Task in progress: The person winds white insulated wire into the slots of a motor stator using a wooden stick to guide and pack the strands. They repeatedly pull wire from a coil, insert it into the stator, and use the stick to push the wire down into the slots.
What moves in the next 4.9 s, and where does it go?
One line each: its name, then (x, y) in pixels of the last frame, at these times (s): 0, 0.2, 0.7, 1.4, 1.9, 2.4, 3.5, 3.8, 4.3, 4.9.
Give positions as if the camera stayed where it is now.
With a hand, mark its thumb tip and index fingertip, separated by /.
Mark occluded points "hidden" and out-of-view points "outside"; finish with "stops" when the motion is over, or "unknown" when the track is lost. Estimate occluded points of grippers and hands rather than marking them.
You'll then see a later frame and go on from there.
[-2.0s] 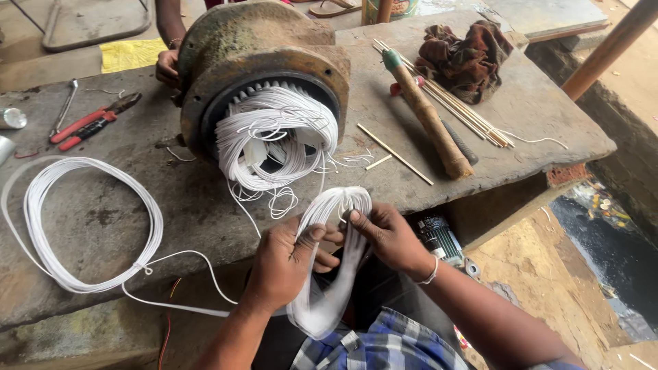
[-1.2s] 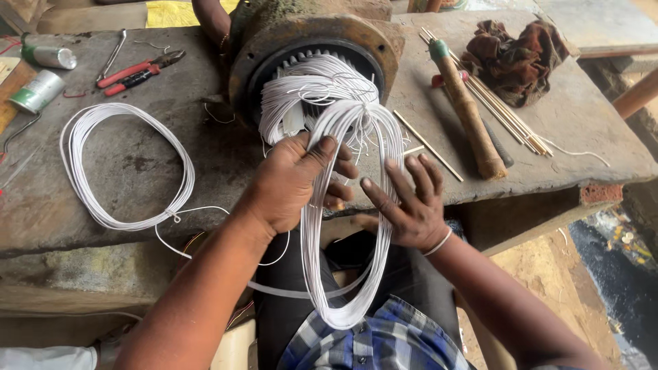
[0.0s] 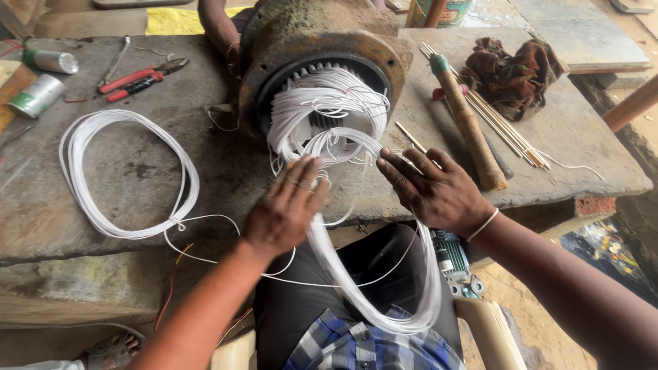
white wire coil: (372, 231) (368, 228) (354, 220) (355, 216) (358, 213) (361, 218) (362, 204) (366, 201) (367, 199) (376, 192)
left hand: (316, 197)/(326, 174) (311, 180)/(320, 163) (297, 173)/(304, 148) (297, 170)/(308, 146) (294, 176)/(324, 148) (322, 199)/(330, 160) (318, 187)/(308, 153) (319, 177)/(310, 148) (332, 179)/(320, 153) (331, 168)/(320, 145)
right hand: (396, 189)/(379, 157) (387, 181)/(373, 149) (372, 170)/(361, 141) (372, 171)/(365, 151) (378, 163)/(352, 143) (377, 158)/(344, 150) (376, 160)/(354, 152) (367, 161)/(352, 158) (356, 149)/(361, 128) (376, 138)/(386, 146)

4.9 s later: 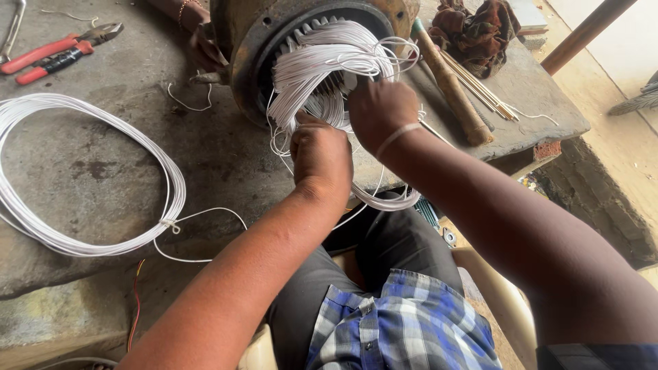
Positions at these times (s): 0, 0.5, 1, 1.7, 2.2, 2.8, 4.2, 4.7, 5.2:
white wire coil: (370, 159) (356, 152) (347, 152) (332, 162) (322, 161) (332, 153) (328, 145) (317, 143) (314, 133)
left hand: (321, 140)/(305, 116) (311, 139)/(296, 113) (309, 142)/(290, 111) (265, 3)/outside (246, 10)/outside (300, 150)/(308, 79) (296, 148)/(286, 142) (291, 146)/(278, 122) (305, 136)/(281, 147)
right hand: (364, 104)/(373, 111) (360, 106)/(362, 113) (358, 114)/(363, 76) (294, 139)/(280, 112) (287, 141)/(279, 118) (353, 125)/(349, 101) (348, 99)/(355, 109) (356, 153)/(356, 124) (359, 132)/(361, 125)

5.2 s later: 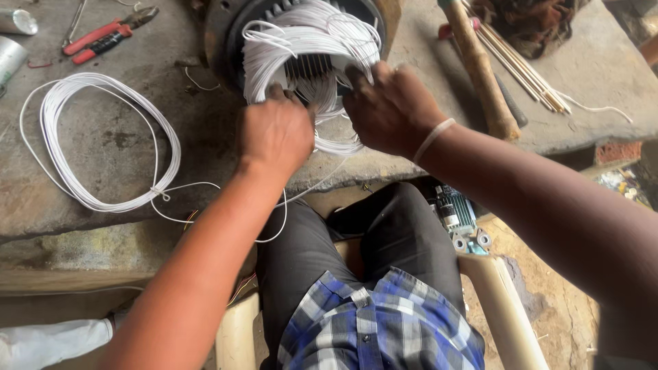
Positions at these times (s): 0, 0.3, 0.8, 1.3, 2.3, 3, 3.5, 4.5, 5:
white wire coil: (329, 115) (331, 118) (330, 110) (325, 101) (325, 96) (314, 104) (307, 101) stops
thin wooden stick: (436, 108) (436, 108) (436, 108) (436, 108) (436, 108) (436, 108) (436, 108) (421, 82) (372, 238)
short wooden stick piece: (418, 111) (418, 111) (418, 111) (418, 111) (418, 111) (418, 111) (418, 111) (418, 111) (375, 269)
left hand: (310, 119)/(290, 129) (327, 139)/(318, 114) (329, 116)/(318, 110) (321, 132)/(313, 109) (317, 133)/(300, 106) (314, 139)/(299, 128) (328, 257)/(332, 246) (350, 261)/(352, 250) (393, 256)/(394, 255)
right hand: (362, 118)/(367, 110) (362, 122)/(366, 99) (351, 114)/(346, 89) (335, 134)/(341, 104) (343, 130)/(335, 109) (334, 139)/(330, 126) (578, 86)/(580, 80) (443, 107)/(449, 111) (397, 247)/(393, 236)

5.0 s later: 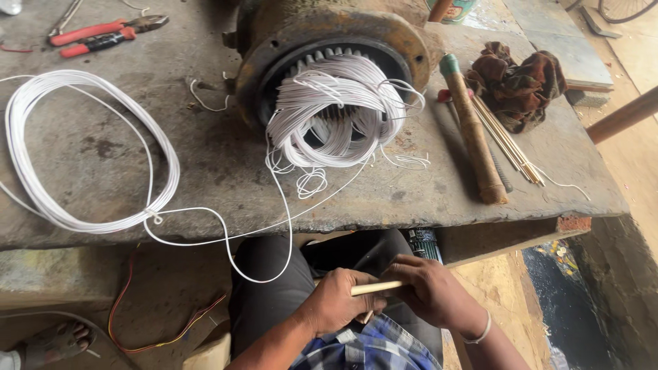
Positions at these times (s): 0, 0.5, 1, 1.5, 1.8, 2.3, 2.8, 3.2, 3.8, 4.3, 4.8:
thin wooden stick: (376, 288) (363, 268) (369, 266) (419, 194) (424, 199) hidden hidden hidden hidden (392, 116) (387, 121)
short wooden stick piece: (368, 317) (357, 264) hidden hidden hidden hidden hidden hidden hidden hidden hidden
left hand: (385, 304)/(384, 302) (353, 259)/(358, 243) (368, 258)/(363, 242) (371, 169)/(375, 117) (369, 157)/(375, 131) (364, 202)/(360, 153) (238, 152)/(235, 138) (257, 161)/(256, 137) (262, 170)/(268, 153) (339, 196)/(339, 173) (380, 150)/(385, 124)
right hand: (390, 294)/(386, 283) (380, 298)/(373, 267) (373, 284)/(376, 249) (423, 219)/(424, 193) (431, 221)/(429, 195) (397, 141)/(385, 105) (397, 138)/(401, 124) (406, 138)/(412, 147) (385, 132)/(390, 118) (403, 168)/(400, 127) (391, 162)/(385, 130)

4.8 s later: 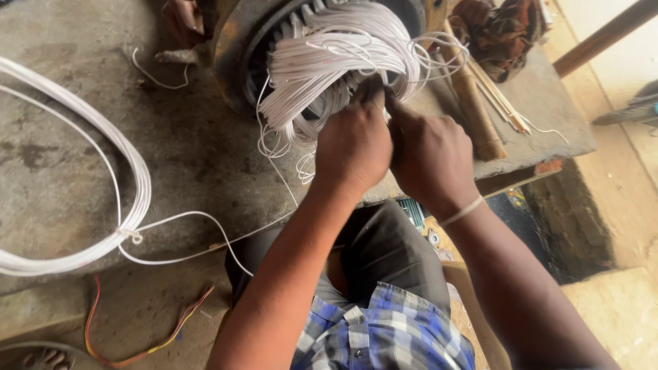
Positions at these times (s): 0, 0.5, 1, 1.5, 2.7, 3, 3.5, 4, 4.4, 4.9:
thin wooden stick: (385, 80) (379, 72) (381, 63) (380, 58) hidden hidden hidden hidden hidden hidden
left hand: (375, 114)/(376, 84) (369, 112)/(375, 98) (378, 97)/(377, 80) (366, 98)/(369, 95) (315, 87)/(299, 69) (321, 83)/(309, 61) (315, 73)/(299, 59) (296, 81)/(283, 86) (344, 83)/(342, 89) (330, 61)/(328, 68)
right hand: (392, 128)/(382, 92) (393, 104)/(379, 85) (386, 99)/(374, 84) (378, 82)/(369, 73) (455, 175)/(462, 162) (455, 177)/(462, 164) (457, 174)/(463, 162) (459, 173)/(467, 160) (467, 170)/(472, 158) (468, 169)/(474, 156)

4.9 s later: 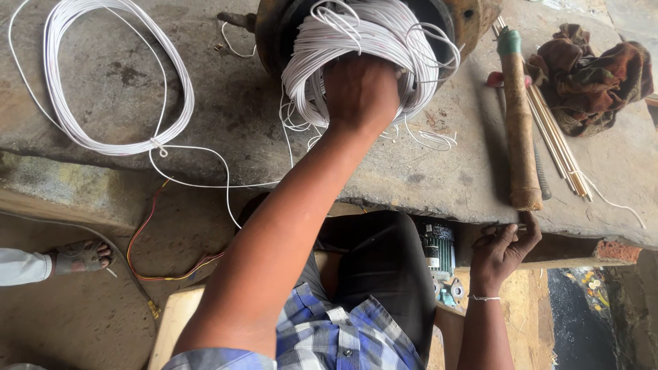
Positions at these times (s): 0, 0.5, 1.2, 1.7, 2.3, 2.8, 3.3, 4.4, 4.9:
thin wooden stick: hidden hidden (252, 242) (246, 242) (241, 246) (284, 261) (314, 215) hidden hidden
long wooden stick: hidden hidden hidden (535, 114) (549, 82) outside (363, 235) (344, 265) outside
left hand: (385, 68)/(383, 74) (383, 97)/(376, 87) (262, 244)/(261, 232) (267, 244)/(264, 235) (258, 244)/(254, 235) (286, 260)/(278, 248) (310, 204)/(308, 188) (315, 219)/(311, 212) unknown
right hand: (513, 224)/(526, 212) (544, 237)/(544, 232) (579, 159)/(574, 155) (572, 160)/(572, 163) (589, 142)/(584, 136) outside (421, 312)/(413, 292) (388, 322)/(384, 280) (412, 321)/(402, 294)

